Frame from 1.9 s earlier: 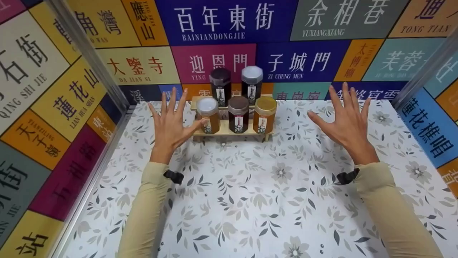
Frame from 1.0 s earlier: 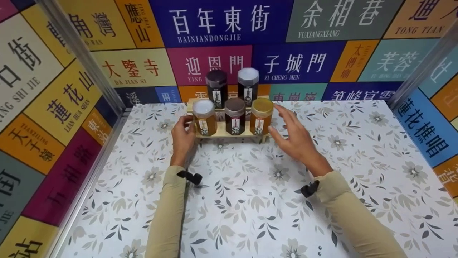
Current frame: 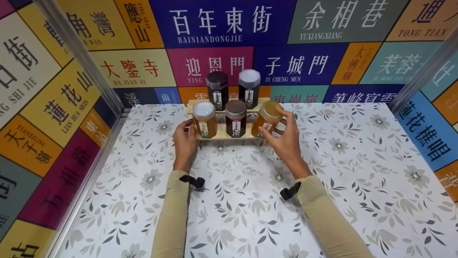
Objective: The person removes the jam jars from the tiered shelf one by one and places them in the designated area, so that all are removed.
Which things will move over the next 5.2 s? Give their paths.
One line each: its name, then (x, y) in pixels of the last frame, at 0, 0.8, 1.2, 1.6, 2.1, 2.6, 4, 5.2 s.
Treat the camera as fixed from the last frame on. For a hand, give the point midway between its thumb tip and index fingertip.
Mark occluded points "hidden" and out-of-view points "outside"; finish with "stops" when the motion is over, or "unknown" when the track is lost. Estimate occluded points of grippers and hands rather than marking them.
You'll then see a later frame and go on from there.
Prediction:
amber jam jar with yellow lid: (267, 120) (286, 122) (284, 116) stops
dark red jam jar with brown lid: (235, 119) (235, 119) (235, 119) (235, 119) (235, 119) (236, 119) (282, 128) (307, 118)
right hand: (273, 115) (291, 115) (290, 110) (288, 108) (265, 108) (240, 115) (291, 117) (311, 111)

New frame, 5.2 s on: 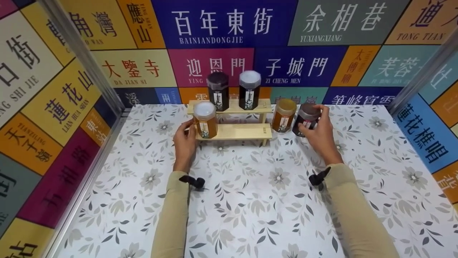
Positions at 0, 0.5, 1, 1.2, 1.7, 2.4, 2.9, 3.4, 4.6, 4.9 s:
orange jam jar with white lid: (205, 120) (205, 120) (205, 120) (205, 120) (205, 120) (209, 122) (224, 127) (255, 132) (324, 130) (325, 126)
right hand: (311, 112) (309, 110) (291, 107) (265, 112) (218, 114) (210, 118) (224, 122) (258, 124) (327, 118) (329, 114)

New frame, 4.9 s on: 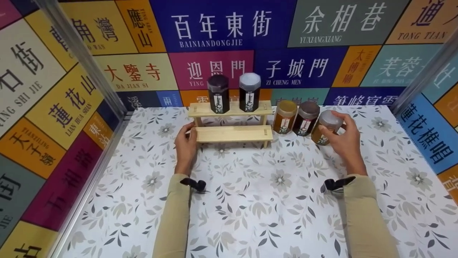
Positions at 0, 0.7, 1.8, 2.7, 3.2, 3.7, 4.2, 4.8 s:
dark jam jar with white lid: (249, 92) (249, 92) (249, 92) (255, 99) (275, 118) (292, 133) stops
right hand: (330, 115) (331, 110) (276, 85) (256, 93) (278, 109) (295, 124) stops

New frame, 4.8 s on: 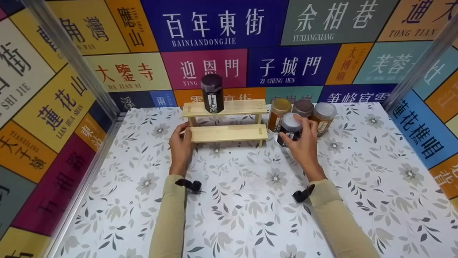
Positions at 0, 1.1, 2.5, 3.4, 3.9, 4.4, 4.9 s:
dark jam jar with purple lid: (213, 93) (213, 93) (221, 94) (228, 112) (272, 137) (303, 144) (310, 135)
right hand: (292, 122) (255, 111) (226, 90) (231, 105) (279, 126) (312, 133) (318, 128)

